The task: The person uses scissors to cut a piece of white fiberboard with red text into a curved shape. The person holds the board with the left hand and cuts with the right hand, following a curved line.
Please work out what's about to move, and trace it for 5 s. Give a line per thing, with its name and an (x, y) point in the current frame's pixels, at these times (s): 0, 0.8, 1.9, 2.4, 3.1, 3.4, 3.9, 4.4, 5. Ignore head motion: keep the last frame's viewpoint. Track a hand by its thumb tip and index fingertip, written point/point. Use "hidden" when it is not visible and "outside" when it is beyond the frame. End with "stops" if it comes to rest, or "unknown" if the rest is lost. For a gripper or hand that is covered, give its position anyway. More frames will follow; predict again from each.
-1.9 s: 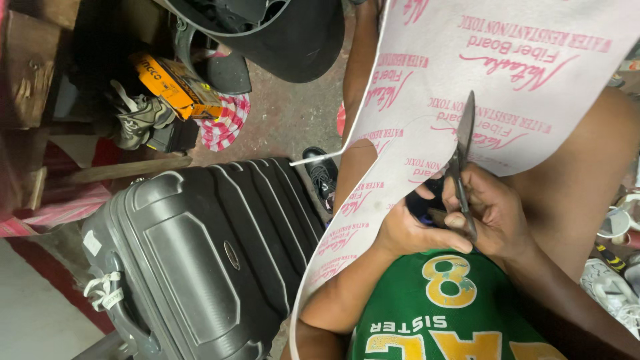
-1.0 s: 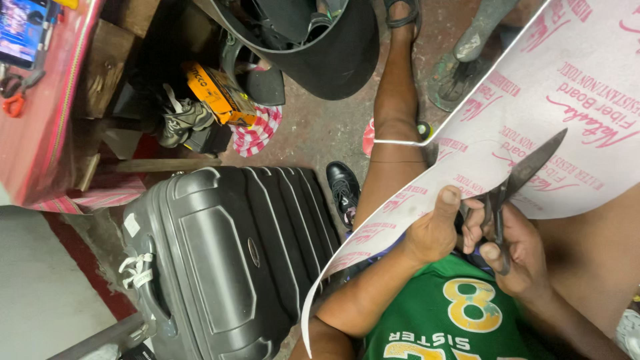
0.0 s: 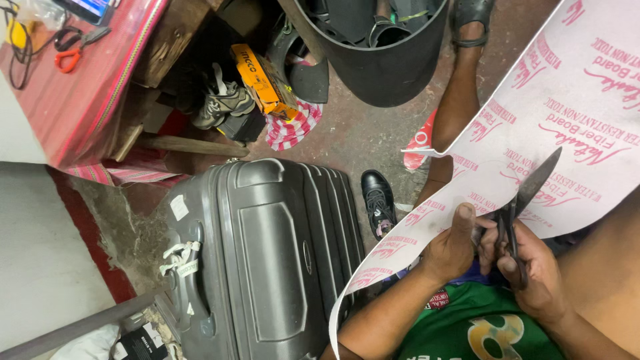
large metal scissors: (514, 207) (542, 230) (536, 246) (536, 238) (528, 241) (534, 246) (545, 253) (624, 313) (619, 316)
white fiberboard sheet with red text: (565, 125) (607, 161) (583, 138) (514, 132) (515, 145) (526, 148) (532, 157) outside outside
insole-shaped fiberboard piece: (415, 228) (432, 247) (392, 262) (373, 244) (380, 242) (391, 244) (387, 244) (493, 260) (461, 243)
left hand: (461, 210)/(487, 233) (493, 226)/(508, 249) (464, 237)/(485, 270) (428, 238)/(435, 240) (426, 239)/(445, 246) (446, 249)/(446, 232) (440, 252)/(450, 238) (581, 283)/(580, 294) (568, 283)/(548, 281)
right hand: (505, 260)/(480, 233) (530, 287)/(497, 246) (557, 321)/(490, 264) (554, 304)/(502, 267) (538, 309)/(507, 286) (546, 318)/(511, 288) (556, 330)/(527, 302) outside/(558, 331) outside/(571, 324)

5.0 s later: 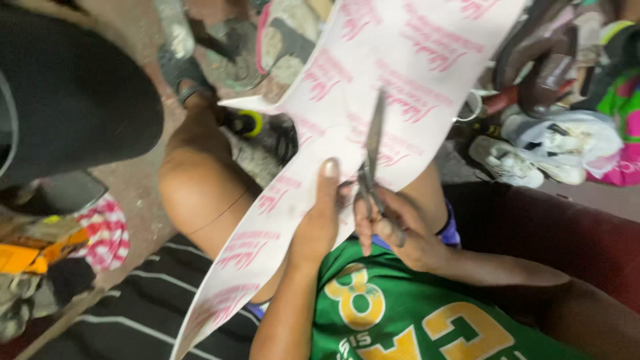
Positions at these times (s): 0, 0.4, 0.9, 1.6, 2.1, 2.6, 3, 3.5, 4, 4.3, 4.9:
large metal scissors: (367, 175) (366, 173) (366, 174) (366, 171) (365, 168) (364, 165) (362, 165) (365, 164) (365, 162) (379, 180) (367, 161)
white fiberboard sheet with red text: (400, 70) (376, 70) (375, 76) (365, 82) (362, 86) (360, 87) (359, 86) (361, 86) (363, 86) (392, 89) (331, 133)
insole-shaped fiberboard piece: (258, 235) (258, 231) (253, 230) (249, 233) (246, 237) (245, 237) (245, 239) (245, 238) (243, 237) (253, 256) (249, 172)
left hand: (337, 177)/(345, 174) (317, 175)/(338, 172) (316, 174)/(334, 174) (313, 177)/(330, 174) (313, 177)/(331, 170) (310, 174)/(334, 165) (311, 175)/(334, 169) (311, 173)/(338, 167) (314, 174)/(341, 168) (342, 188)/(354, 174) (322, 156)/(339, 164)
right hand: (383, 222)/(361, 206) (386, 222)/(368, 222) (385, 222)/(375, 223) (384, 218)/(378, 220) (380, 217)/(377, 219) (385, 210)/(387, 216) (383, 215)/(385, 216) (385, 216)/(394, 219) (383, 215)/(390, 220) (417, 221)/(404, 232) (391, 211)/(370, 203)

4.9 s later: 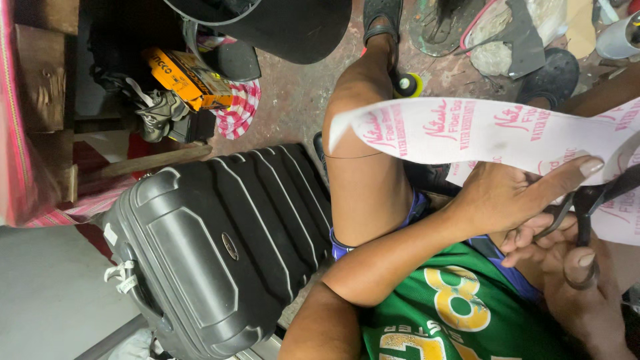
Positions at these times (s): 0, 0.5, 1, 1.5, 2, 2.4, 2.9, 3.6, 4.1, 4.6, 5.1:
large metal scissors: (587, 198) (594, 194) (528, 194) (561, 194) (557, 189) (554, 189) (582, 193) (561, 182) (598, 214) (587, 187) (563, 178)
white fiberboard sheet with red text: (620, 150) (615, 123) outside outside outside outside outside outside outside outside outside
insole-shaped fiberboard piece: (470, 130) (451, 158) (380, 148) (402, 135) (400, 134) (400, 135) (397, 140) (395, 136) (399, 130) (398, 113) (399, 100)
left hand: (588, 166)/(582, 183) (571, 168)/(571, 166) (518, 159)/(520, 162) (523, 160)/(525, 149) (515, 155)/(516, 141) (517, 152)/(522, 143) (527, 158)/(532, 149) (522, 153)/(527, 146) (528, 151)/(534, 143) (518, 142)/(526, 132) (510, 133)/(520, 120)
right hand: (587, 262)/(535, 234) (618, 256)/(552, 241) (529, 250)/(520, 216) (553, 248)/(520, 232) (535, 247)/(524, 240) (534, 245)/(520, 238) (594, 251)/(536, 239) (541, 248)/(537, 246) outside/(560, 275) (611, 246)/(569, 247) (562, 245)/(557, 244)

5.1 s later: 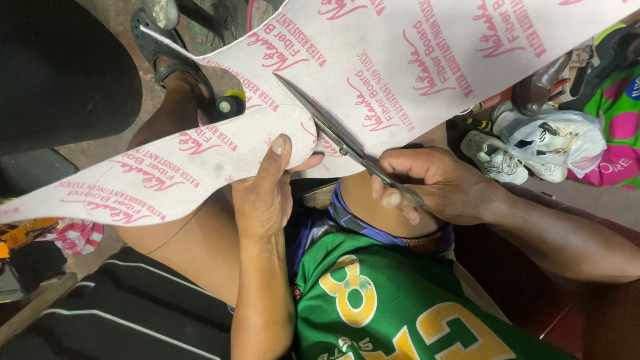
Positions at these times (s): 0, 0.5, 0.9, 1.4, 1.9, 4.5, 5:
large metal scissors: (350, 147) (353, 151) (362, 159) (369, 157) (360, 151) (413, 91) (357, 147)
white fiberboard sheet with red text: (425, 55) (433, 58) (452, 60) (460, 66) (452, 64) (360, 74) (448, 66)
insole-shaped fiberboard piece: (160, 178) (146, 173) (137, 133) (134, 151) (133, 146) (235, 98) (145, 155)
left hand: (280, 143)/(286, 124) (283, 141)/(288, 128) (278, 136)/(282, 116) (273, 145)/(268, 117) (269, 149)/(273, 129) (322, 113)/(330, 106) (283, 147)/(283, 122)
right hand: (381, 200)/(382, 199) (387, 203)/(385, 203) (404, 207)/(385, 207) (416, 211)/(404, 199) (408, 194)/(401, 193) (425, 114)/(423, 118) (395, 191)/(392, 187)

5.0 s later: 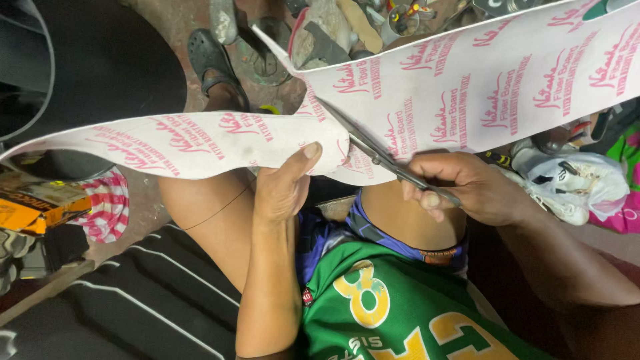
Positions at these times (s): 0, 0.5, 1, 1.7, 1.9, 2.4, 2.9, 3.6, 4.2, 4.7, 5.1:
large metal scissors: (381, 157) (386, 163) (382, 158) (383, 154) (387, 153) (383, 152) (374, 148) (363, 147) (361, 144) (440, 139) (432, 132)
white fiberboard sheet with red text: (475, 90) (484, 100) (482, 91) (485, 80) (487, 85) (491, 99) (500, 116) (506, 129) (490, 131) (351, 42) (263, 13)
insole-shaped fiberboard piece: (190, 143) (192, 147) (191, 138) (191, 124) (187, 117) (187, 106) (191, 104) (196, 101) (174, 101) (116, 85) (62, 69)
left hand: (313, 149)/(315, 128) (306, 150)/(306, 127) (305, 147)/(306, 122) (304, 141)/(313, 121) (302, 143)/(309, 122) (315, 148)/(322, 130) (313, 151)/(321, 131) (314, 162)/(321, 141) (304, 144)/(312, 129) outside unknown
right hand: (414, 202)/(411, 198) (419, 210)/(410, 206) (410, 211)/(414, 203) (410, 210)/(420, 201) (415, 211)/(423, 200) (413, 217)/(421, 198) (406, 215)/(403, 193) (392, 216)/(399, 191) (390, 210)/(383, 189) (473, 214)/(432, 182) (459, 205)/(429, 180)

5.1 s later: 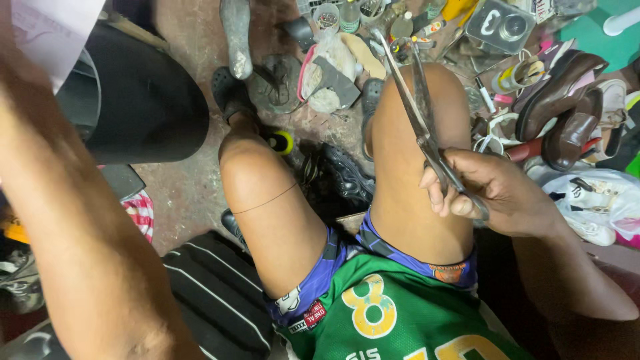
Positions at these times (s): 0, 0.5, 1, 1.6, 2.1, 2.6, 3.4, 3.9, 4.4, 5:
large metal scissors: (428, 142) (426, 122) (310, 4) (261, 76) (252, 95) (250, 94) (263, 97) (270, 98) stops
white fiberboard sheet with red text: (268, 35) (181, 9) stops
insole-shaped fiberboard piece: (82, 86) (14, 67) (120, 108) (94, 167) (109, 180) (112, 182) (108, 182) (101, 180) (98, 172) (103, 177)
right hand: (455, 211)/(426, 189) (446, 199)/(414, 172) (293, 68)/(295, 52) (284, 146)/(289, 131) (289, 166)/(304, 147) (288, 164)/(304, 149) (300, 163)/(309, 145) (304, 162)/(316, 142) (308, 160)/(319, 141) (306, 162)/(311, 140)

